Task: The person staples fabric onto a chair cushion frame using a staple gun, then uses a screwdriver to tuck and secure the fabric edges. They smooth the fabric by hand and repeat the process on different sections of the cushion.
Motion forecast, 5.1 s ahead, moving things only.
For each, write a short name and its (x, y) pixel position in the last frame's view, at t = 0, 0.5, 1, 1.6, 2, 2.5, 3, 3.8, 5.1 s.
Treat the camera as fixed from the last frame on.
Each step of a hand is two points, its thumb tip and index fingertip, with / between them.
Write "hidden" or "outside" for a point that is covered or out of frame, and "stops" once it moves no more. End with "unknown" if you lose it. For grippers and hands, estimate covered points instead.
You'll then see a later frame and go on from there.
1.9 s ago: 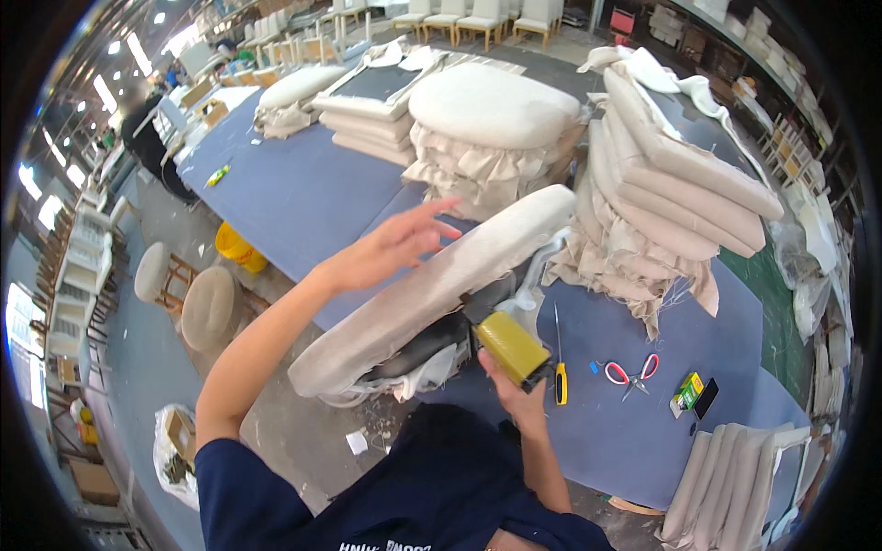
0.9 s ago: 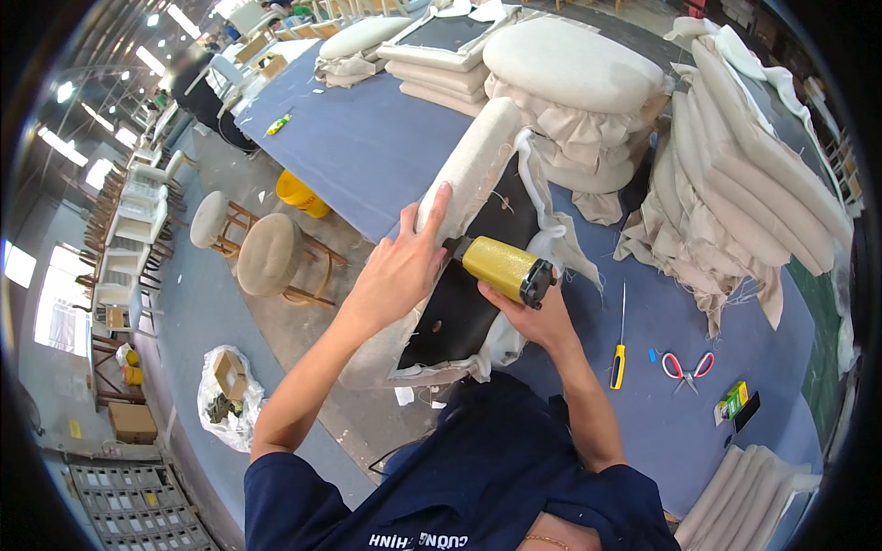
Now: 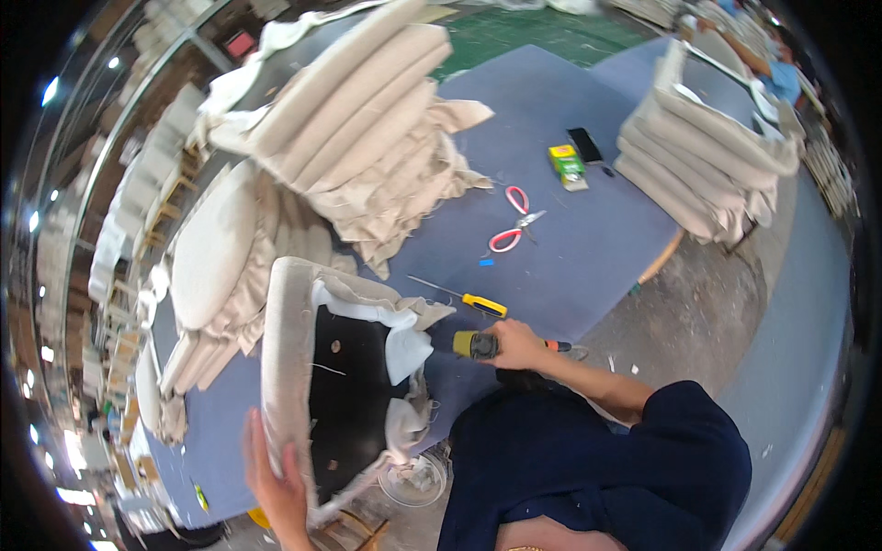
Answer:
beige seat cushion with black base: (345, 386) (328, 333) stops
yellow pneumatic staple gun: (485, 346) (515, 353) (497, 342) (465, 304) (564, 243) (583, 238) (596, 234) (592, 230) (596, 225)
left hand: (296, 457)/(252, 422) (315, 411)/(277, 390) (394, 345)/(365, 319) (482, 326)/(457, 298) (496, 334)/(493, 334) (468, 341)/(464, 351) (535, 213)/(534, 210) (555, 181)/(555, 176) (531, 183)/(528, 173)
right hand: (481, 362)/(484, 343) (506, 364)/(515, 348) (495, 352)/(500, 335) (453, 328)/(474, 293) (545, 251)/(548, 254) (526, 236)/(530, 224) (593, 237)/(598, 237) stops

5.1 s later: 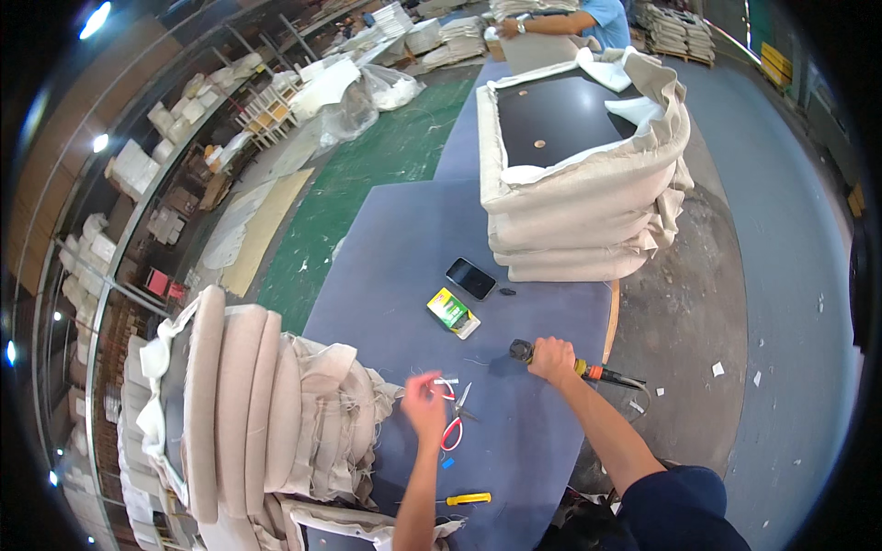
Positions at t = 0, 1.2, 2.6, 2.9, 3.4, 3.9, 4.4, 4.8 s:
beige seat cushion with black base: (345, 534) (345, 534) (345, 534) (345, 534) outside outside outside outside
yellow pneumatic staple gun: (535, 354) (421, 519) (435, 513) (465, 519) (485, 491) (454, 535) outside outside
strip of staples: (445, 382) outside hidden hidden hidden hidden hidden hidden
left hand: (442, 383)/(433, 376) outside outside/(431, 543) outside outside outside outside outside
right hand: (538, 363)/(542, 356) (422, 535)/(409, 523) (445, 530)/(440, 524) (475, 533)/(470, 521) (492, 510)/(481, 486) outside/(459, 530) outside outside

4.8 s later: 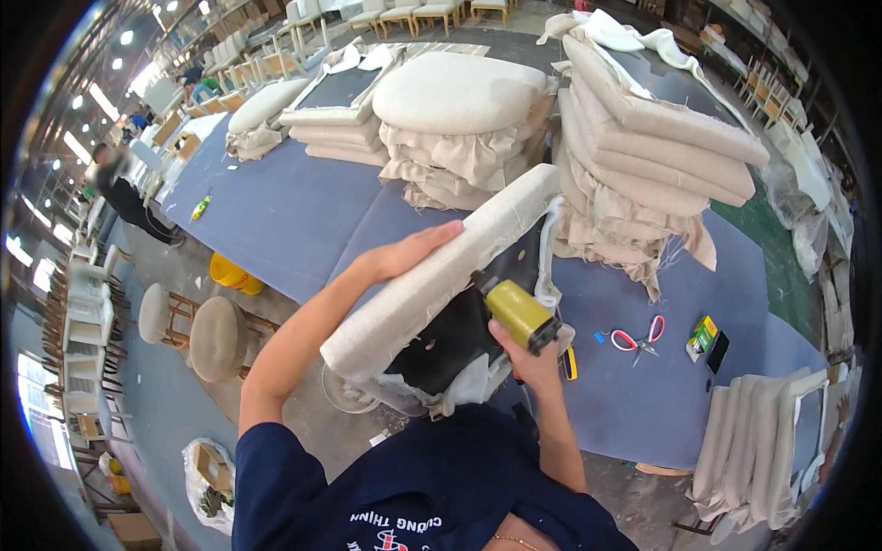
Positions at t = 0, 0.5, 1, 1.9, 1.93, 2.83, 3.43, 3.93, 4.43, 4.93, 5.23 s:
beige seat cushion with black base: (455, 287) (431, 292) (447, 289) (398, 330) (397, 330) (389, 330) (373, 336) (369, 331) (372, 334) (378, 341) (386, 335)
yellow pneumatic staple gun: (518, 314) (478, 306) (486, 333) (418, 381) (414, 385) (395, 411) (349, 418) (369, 406) (353, 403) (370, 427) (393, 419)
left hand: (454, 223)/(462, 243) (403, 284)/(406, 234) (403, 304)/(434, 236) (366, 343)/(355, 299) (367, 344)/(358, 297) (331, 330)/(358, 340) (340, 392)/(326, 339) (343, 372)/(338, 319) (340, 382)/(322, 337) (347, 405)/(349, 337) (368, 389)/(371, 324)
right hand: (491, 331)/(503, 317) (445, 320)/(452, 316) (446, 342)/(451, 332) (417, 376)/(424, 356) (416, 380)/(422, 359) (409, 399)/(412, 380) (381, 417)/(381, 400) (403, 406)/(402, 387) (385, 403)/(385, 387) (402, 436)/(394, 416) (421, 418)/(419, 398)

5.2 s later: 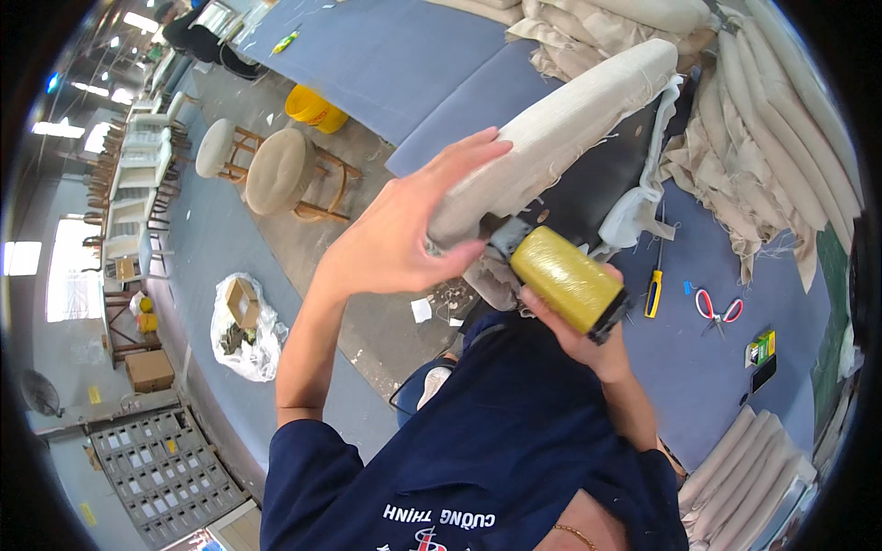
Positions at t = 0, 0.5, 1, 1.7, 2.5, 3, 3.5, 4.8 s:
beige seat cushion with black base: (551, 158) (611, 140) (605, 128) (726, 172) (748, 175) (759, 145) (740, 120) (722, 198)
yellow pneumatic staple gun: (565, 281) (654, 240) (654, 224) (682, 343) (678, 351) stops
yellow-handled screwdriver: (655, 284) (655, 284) (655, 284) (655, 284) (645, 284) (640, 278) (637, 292) hidden
left hand: (473, 236)/(508, 150) (508, 140)/(519, 139) (508, 130)/(515, 106) (685, 298)/(707, 259) (682, 272)/(697, 177) (722, 226)/(722, 148) (699, 217)/(707, 137) (652, 282)/(698, 200)
right hand: (522, 295)/(529, 268) (561, 267)/(567, 238) (562, 262)/(566, 230) (667, 355)/(681, 351) (619, 292)/(627, 298) (615, 288)/(625, 295) (628, 288)/(629, 301) unknown

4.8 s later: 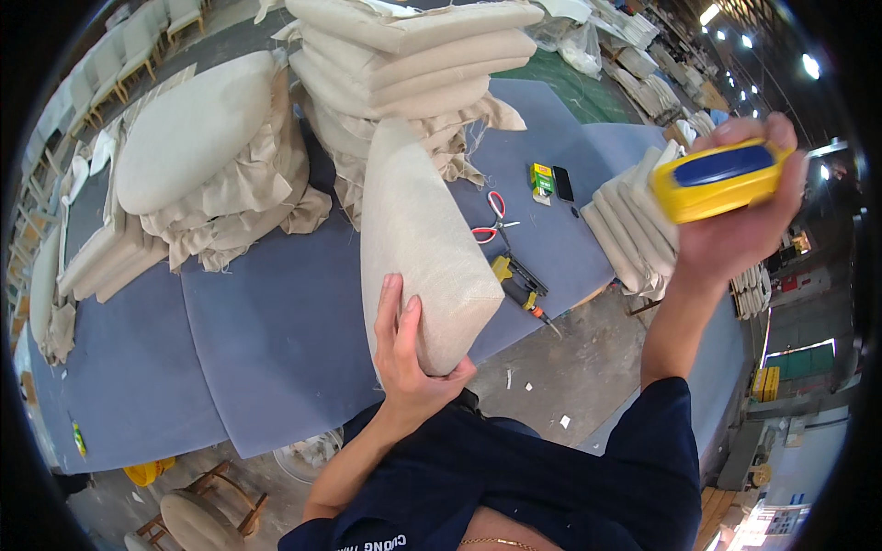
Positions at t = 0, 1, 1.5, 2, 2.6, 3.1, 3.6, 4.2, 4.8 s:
beige seat cushion with black base: (420, 248) (421, 246) (309, 277) (344, 287) (391, 328) (368, 338) (316, 368) (360, 295) (404, 269)
yellow pneumatic staple gun: (517, 282) (517, 282) (517, 282) (517, 282) (517, 282) (517, 282) (517, 282) (497, 274) (492, 275)
yellow-handled screwdriver: (730, 176) (580, 186) (455, 296) (423, 260) stops
left hand: (452, 341)/(417, 298) (456, 345)/(429, 297) (331, 371)/(274, 338) (366, 348)/(309, 297) (456, 184)/(468, 178) (388, 169)/(411, 174) (362, 237)/(372, 173) (357, 229)/(390, 148) (437, 205)/(451, 131)
right hand: (797, 155)/(759, 120) (672, 146)/(637, 116) (447, 279)/(447, 284) (383, 116)/(368, 107) (478, 162)/(442, 167) (424, 168)/(398, 169) (312, 263)/(327, 169) (491, 306)/(495, 265) (502, 291)/(501, 265)

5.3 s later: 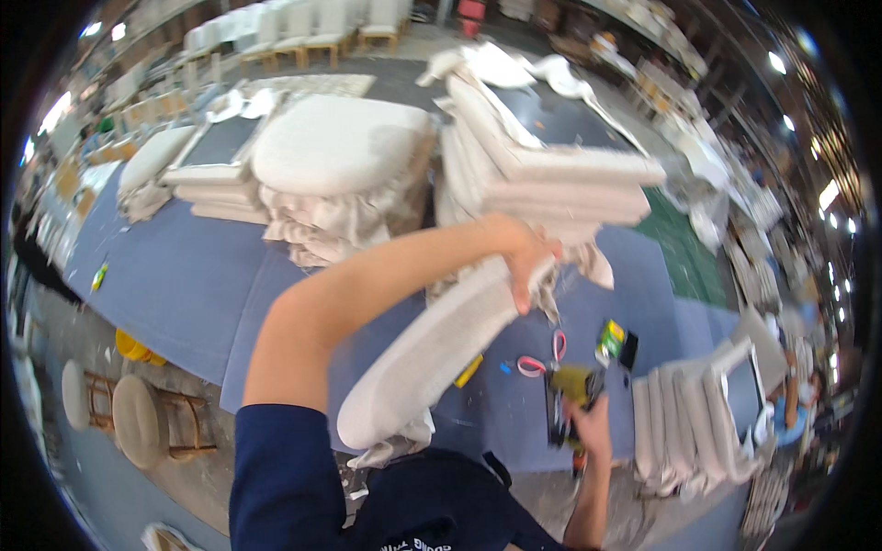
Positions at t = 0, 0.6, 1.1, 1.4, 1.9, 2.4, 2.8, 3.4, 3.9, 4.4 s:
beige seat cushion with black base: (434, 351) (438, 360) (438, 363) (415, 371) (356, 385) (338, 405) (363, 377) (373, 342) (337, 345) (321, 368)
yellow pneumatic staple gun: (573, 393) (589, 321) (588, 316) (596, 357) (538, 405) (528, 414) (514, 426) (463, 468) stops
left hand: (509, 309)/(553, 257) (518, 325)/(559, 267) (528, 331)/(569, 268) (496, 349)/(546, 279) (360, 391)/(340, 321) (321, 435)/(277, 412) (317, 468)/(285, 454) (368, 388)/(355, 364) outside outside
right hand: (564, 399)/(582, 394) (578, 339)/(609, 331) (579, 340)/(594, 315) (586, 370)/(602, 343) (529, 425)/(543, 407) (481, 342)/(487, 329) (463, 291)/(441, 287) (434, 359)/(430, 282) (364, 330)/(356, 266) (341, 401)/(327, 344)

